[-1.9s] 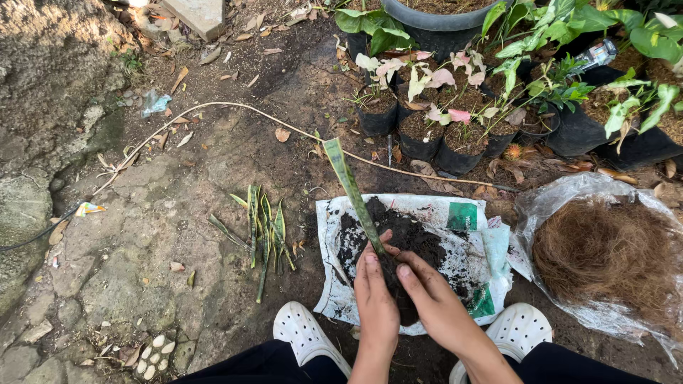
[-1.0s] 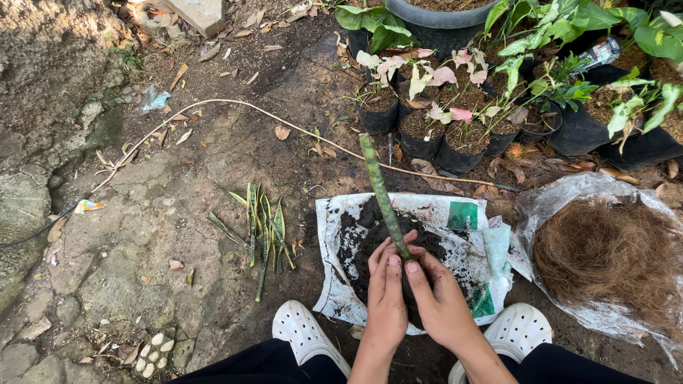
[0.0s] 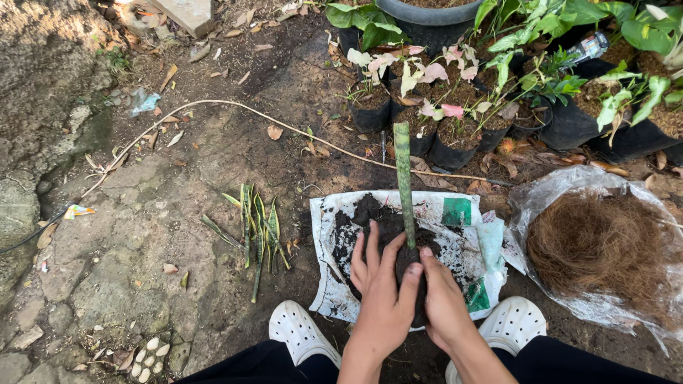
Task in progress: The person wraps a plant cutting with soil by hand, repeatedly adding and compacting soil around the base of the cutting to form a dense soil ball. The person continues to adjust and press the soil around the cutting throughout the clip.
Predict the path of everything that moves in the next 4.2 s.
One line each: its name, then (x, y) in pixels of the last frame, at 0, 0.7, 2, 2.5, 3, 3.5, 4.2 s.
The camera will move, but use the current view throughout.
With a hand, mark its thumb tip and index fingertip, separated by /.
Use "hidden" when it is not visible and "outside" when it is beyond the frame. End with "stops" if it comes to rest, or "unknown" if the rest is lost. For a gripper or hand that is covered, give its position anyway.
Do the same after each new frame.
snake plant cutting with soil ball: (411, 237) (423, 231) (413, 239) (392, 236) (395, 241) (389, 242) (382, 247)
left hand: (415, 268)/(402, 238) (415, 266)/(415, 229) (393, 265)/(412, 251) (396, 257)/(391, 240) (401, 262)/(404, 247) (392, 259)/(402, 243) (372, 253)/(386, 232)
right hand: (429, 255)/(408, 253) (437, 250)/(422, 244) (415, 259)/(396, 256) (431, 248)/(403, 245) (408, 257)/(392, 257) (421, 256)/(393, 256) (418, 261)/(387, 256)

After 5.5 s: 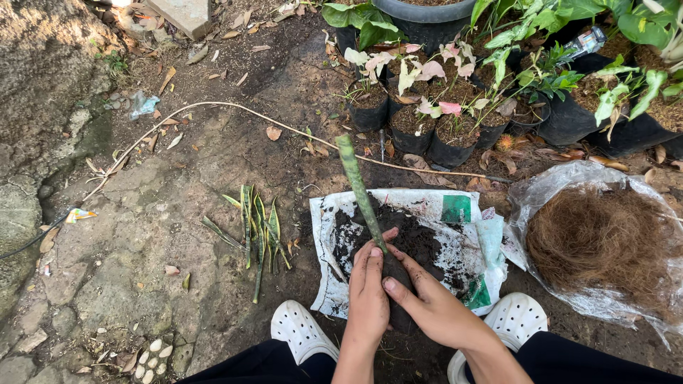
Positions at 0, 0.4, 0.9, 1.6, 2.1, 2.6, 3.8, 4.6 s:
snake plant cutting with soil ball: (380, 242) (382, 244) (391, 239) (414, 232) (427, 232) (403, 246) (380, 242) (386, 240)
left hand: (373, 250)/(391, 235) (379, 255)/(398, 237) (377, 253)/(395, 235) (388, 250)/(395, 233) (422, 271)/(414, 243) (402, 257)/(408, 255) (376, 247)/(404, 246) (376, 252)/(398, 234)
right hand: (389, 281)/(391, 250) (397, 284)/(396, 250) (427, 253)/(395, 250) (415, 261)/(401, 260) (438, 244)/(413, 255) (408, 272)/(396, 254) (424, 251)/(402, 249) (422, 251)/(398, 249)

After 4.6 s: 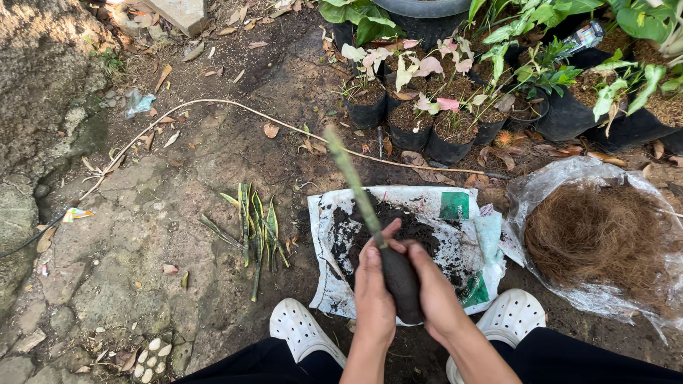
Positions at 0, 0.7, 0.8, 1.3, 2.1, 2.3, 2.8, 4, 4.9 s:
snake plant cutting with soil ball: (380, 239) (380, 240) (379, 239) (359, 241) (362, 241) (363, 241) (364, 240) (406, 233) (384, 244)
left hand: (370, 251)/(392, 232) (370, 251)/(387, 234) (374, 252)/(387, 234) (351, 248)/(381, 248) (352, 246)/(370, 233) (350, 245)/(367, 232) (349, 247)/(359, 233) (425, 279)/(402, 238) (359, 248)/(401, 244)
right hand: (416, 248)/(392, 248) (411, 250)/(391, 247) (407, 253)/(386, 251) (403, 255)/(385, 254) (389, 273)/(379, 262) (390, 281)/(378, 260) (389, 293)/(379, 259) (433, 241)/(403, 243) (384, 298)/(385, 258)

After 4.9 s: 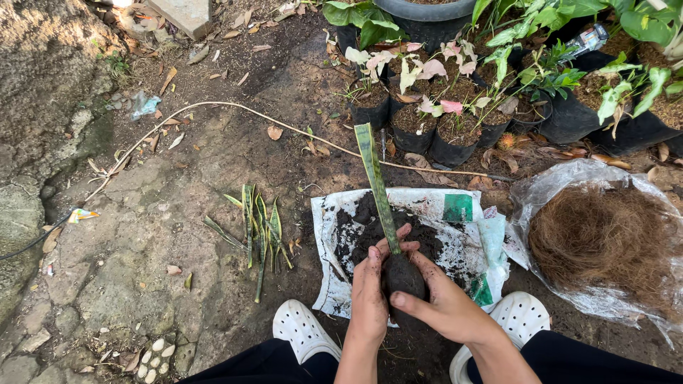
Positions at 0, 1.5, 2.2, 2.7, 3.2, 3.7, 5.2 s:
snake plant cutting with soil ball: (393, 243) (360, 229) (362, 231) (362, 230) (362, 231) (363, 234) (357, 230)
left hand: (369, 246)/(410, 243) (384, 243)/(384, 242) (384, 244)/(383, 244) (382, 242)/(381, 242) (383, 244)/(382, 244) (387, 249)/(384, 249) (333, 241)/(377, 242)
right hand: (393, 297)/(393, 257) (437, 265)/(449, 262) (439, 255)/(455, 227) (424, 268)/(438, 267) (408, 256)/(427, 256) (414, 244)/(430, 245) (414, 229)/(413, 229)

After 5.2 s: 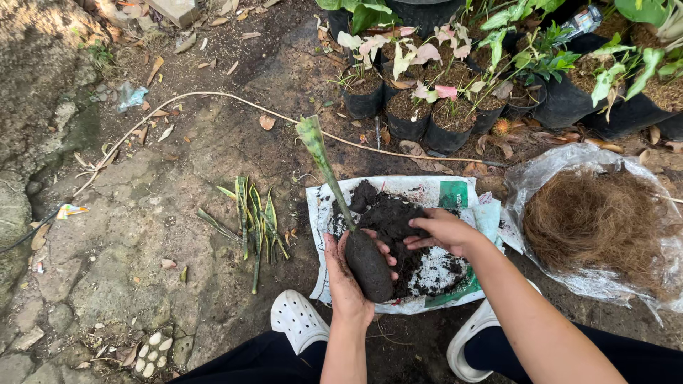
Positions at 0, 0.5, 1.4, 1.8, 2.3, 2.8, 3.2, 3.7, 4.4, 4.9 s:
snake plant cutting with soil ball: (351, 224) (359, 218) (365, 218) (361, 220) (366, 218) (358, 218) (348, 228) (353, 221) (375, 222) (386, 216)
clump of dark soil: hidden (432, 220) (419, 223) (400, 222) (406, 221) (397, 237) (391, 254) (402, 253) hidden hidden
left hand: (326, 236)/(372, 236) (351, 240)/(378, 232) (355, 233)/(382, 231) (344, 231)/(378, 232) (359, 228)/(385, 236) (355, 229)/(377, 224) (370, 232)/(368, 228) (386, 233)/(374, 224) (366, 234)/(381, 208) (392, 233)/(400, 218)
right hand: (410, 220)/(409, 219) (441, 194)/(417, 210) (430, 219)/(418, 212) (409, 231)/(406, 220) (415, 224)/(409, 215) (399, 248)/(391, 227) (389, 263)/(385, 241) (397, 255)/(400, 244) (419, 219)/(389, 216) (409, 223)/(386, 224)

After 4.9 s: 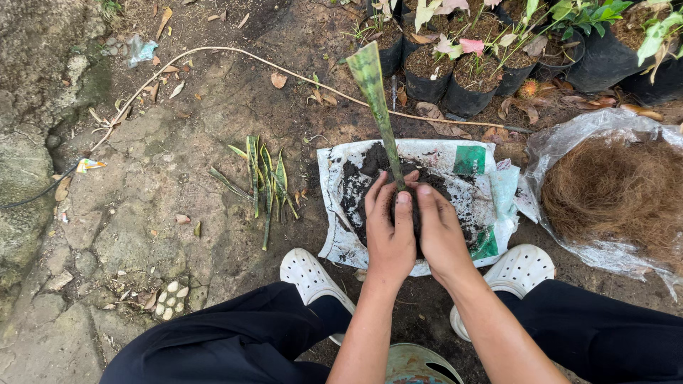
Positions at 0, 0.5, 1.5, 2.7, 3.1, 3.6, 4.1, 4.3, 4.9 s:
snake plant cutting with soil ball: (400, 181) (401, 186) (433, 174) (443, 173) (436, 175) (434, 178) (433, 178) (426, 177) (388, 190)
left hand: (405, 197)/(414, 183) (390, 195)/(411, 184) (429, 213)/(412, 194) (421, 224)/(426, 197) (439, 234)/(439, 198) (419, 221)/(427, 189) (425, 223)/(414, 185) (424, 220)/(424, 192) (381, 204)/(398, 193)
right hand: (424, 189)/(400, 190) (417, 207)/(396, 192) (455, 182)/(426, 186) (439, 191)/(425, 189) (460, 181)/(424, 186) (461, 184)/(428, 181) (459, 183)/(415, 187) (442, 188)/(408, 194) (409, 206)/(395, 195)

